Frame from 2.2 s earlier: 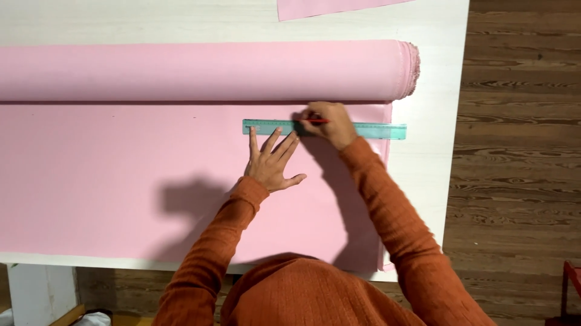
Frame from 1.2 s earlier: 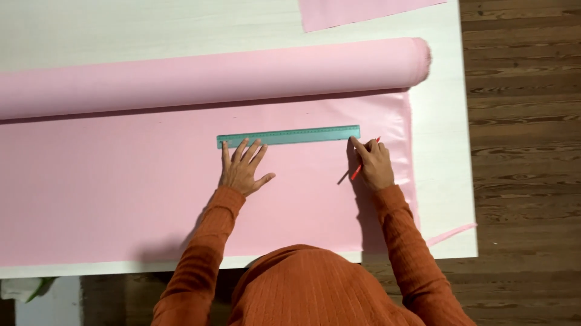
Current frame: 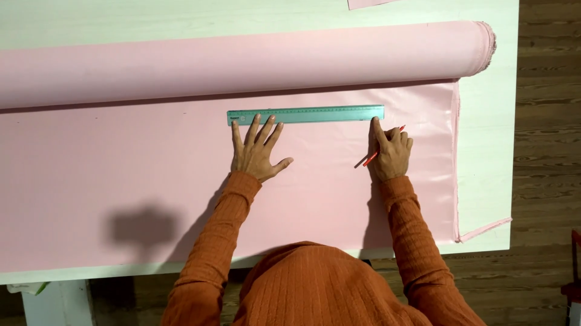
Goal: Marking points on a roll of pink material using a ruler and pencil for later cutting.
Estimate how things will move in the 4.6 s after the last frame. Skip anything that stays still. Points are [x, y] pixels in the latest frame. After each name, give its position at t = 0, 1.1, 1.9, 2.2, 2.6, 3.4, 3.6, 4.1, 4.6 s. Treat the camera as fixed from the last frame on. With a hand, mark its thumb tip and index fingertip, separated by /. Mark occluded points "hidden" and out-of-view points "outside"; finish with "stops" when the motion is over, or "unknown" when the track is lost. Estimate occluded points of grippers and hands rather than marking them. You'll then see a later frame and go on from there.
teal plastic ruler: [305, 115] [307, 114] [311, 117] [301, 123] [244, 132] [236, 128] [236, 128] [235, 129] [231, 129]
red pencil: [384, 146] [301, 106] [405, 102] [411, 141] [324, 152] [314, 154] [313, 155] [313, 154] [253, 131]
left hand: [292, 161]/[281, 123] [292, 159]/[280, 127] [298, 161]/[286, 126] [289, 165]/[277, 133] [231, 174]/[219, 142] [221, 170]/[210, 136] stops
right hand: [381, 137]/[376, 118] [292, 109]/[296, 105] [393, 102]/[398, 99] [402, 129]/[400, 124] [319, 147]/[312, 131] [313, 146]/[304, 128] [312, 146]/[303, 128] [311, 144]/[302, 127] [245, 126]/[248, 125]

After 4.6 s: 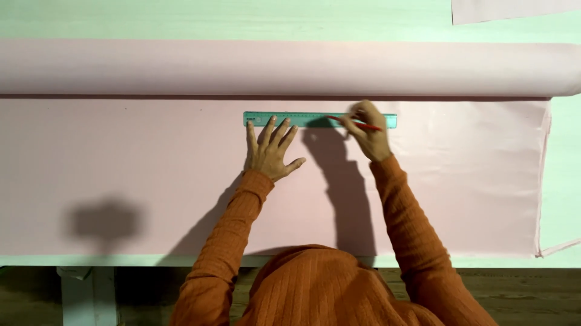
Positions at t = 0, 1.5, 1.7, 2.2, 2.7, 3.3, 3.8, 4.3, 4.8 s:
teal plastic ruler: [320, 120] [295, 138] [287, 139] [276, 134] [275, 132] stops
red pencil: [354, 123] [385, 166] [369, 164] [355, 160] [355, 160] [355, 158] [354, 159] [267, 122] [261, 116]
left hand: [304, 160]/[295, 126] [282, 173]/[271, 143] [271, 179]/[261, 145] [261, 179]/[250, 138] [259, 179]/[249, 139] [259, 178]/[248, 138] [258, 178]/[248, 137] [257, 177]/[246, 140] [258, 176]/[244, 144]
right hand: [345, 118]/[349, 117] [377, 159]/[372, 146] [360, 159]/[357, 142] [347, 151]/[345, 133] [346, 153]/[343, 135] [350, 153]/[343, 135] [345, 150]/[343, 135] [264, 123]/[267, 119] [258, 116]/[263, 114]

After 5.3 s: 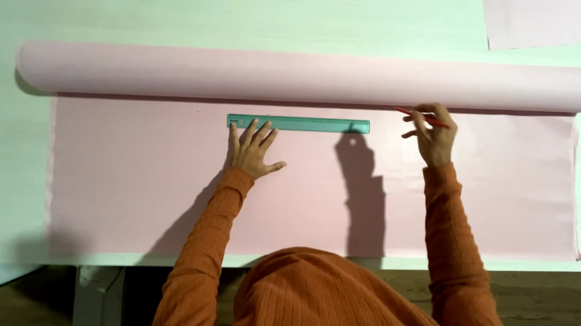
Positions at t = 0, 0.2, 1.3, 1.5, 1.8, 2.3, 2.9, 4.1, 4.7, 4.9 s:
teal plastic ruler: [298, 124] [294, 134] [213, 134] [212, 134] [212, 134] [211, 133] [211, 133] [181, 150] [170, 149] [170, 148]
red pencil: [422, 118] [418, 148] [296, 159] [296, 159] [296, 158] [208, 120] [246, 119] [271, 165] [263, 164] [264, 163]
left hand: [285, 166]/[275, 129] [282, 168]/[271, 138] [195, 176]/[185, 140] [195, 177]/[185, 141] [195, 176]/[185, 139] [196, 176]/[187, 141] [197, 175]/[188, 140] [169, 188]/[156, 157] [163, 184]/[145, 153] [162, 184]/[143, 152]
right hand: [409, 113]/[409, 109] [408, 137]/[402, 131] [290, 156]/[282, 137] [291, 154]/[284, 136] [292, 152]/[285, 135] [207, 122]/[210, 118] [246, 121]/[247, 117] [263, 167]/[253, 149] [253, 166]/[245, 150] [255, 164]/[246, 148]

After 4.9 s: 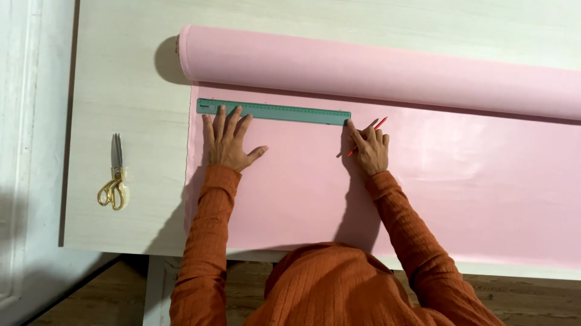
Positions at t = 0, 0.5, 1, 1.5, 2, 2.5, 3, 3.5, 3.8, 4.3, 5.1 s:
teal plastic ruler: [274, 112] [274, 112] [272, 110] [271, 109] [266, 106] [267, 104] [266, 106] [270, 122] [300, 172] [328, 218] [407, 236]
red pencil: [368, 137] [367, 133] [366, 131] [349, 130] [205, 87] [199, 86] [293, 90] [395, 121] [436, 186] [383, 188] [467, 262]
left hand: [267, 150]/[248, 115] [266, 148]/[248, 117] [265, 146]/[247, 115] [263, 144]/[244, 112] [256, 141]/[235, 110] [258, 141]/[238, 113] [258, 144]/[238, 115] [258, 153]/[243, 125] [282, 200]/[272, 170] [312, 243]/[309, 219] [382, 264]/[384, 244]
right hand: [356, 137]/[351, 119] [353, 134]/[349, 116] [356, 132]/[349, 114] [336, 122]/[335, 106] [199, 93]/[202, 88] [192, 92]/[197, 86] [291, 92]/[298, 90] [390, 126]/[394, 121] [428, 181]/[427, 177] [380, 202]/[382, 206] [453, 276]/[472, 273]

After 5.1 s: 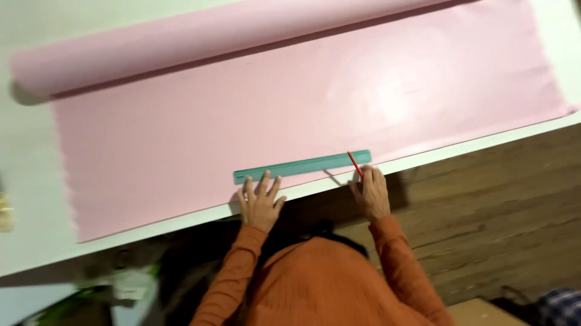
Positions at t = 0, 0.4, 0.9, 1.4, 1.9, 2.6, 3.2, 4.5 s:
teal plastic ruler: [302, 167] [399, 160] [478, 121] [455, 101] [422, 83] stops
red pencil: [357, 168] [495, 207] [520, 209] [548, 161] [457, 122] [384, 87] [383, 97] [383, 97]
gold-handled scissors: [4, 206] [4, 206] [4, 206] [4, 206] [4, 206] [4, 206] [51, 184] outside
left hand: [286, 197]/[279, 177] [384, 192]/[376, 168] [463, 150]/[460, 124] [449, 137]/[439, 114] [385, 215]/[356, 211] [127, 201]/[111, 200] [59, 191]/[52, 190] outside/[570, 206]
right hand: [351, 185]/[362, 174] [477, 215]/[485, 217] [507, 215]/[509, 223] [544, 172]/[538, 168] [465, 132]/[463, 129] [404, 96]/[403, 92] [393, 136]/[393, 131] [517, 226]/[515, 210]

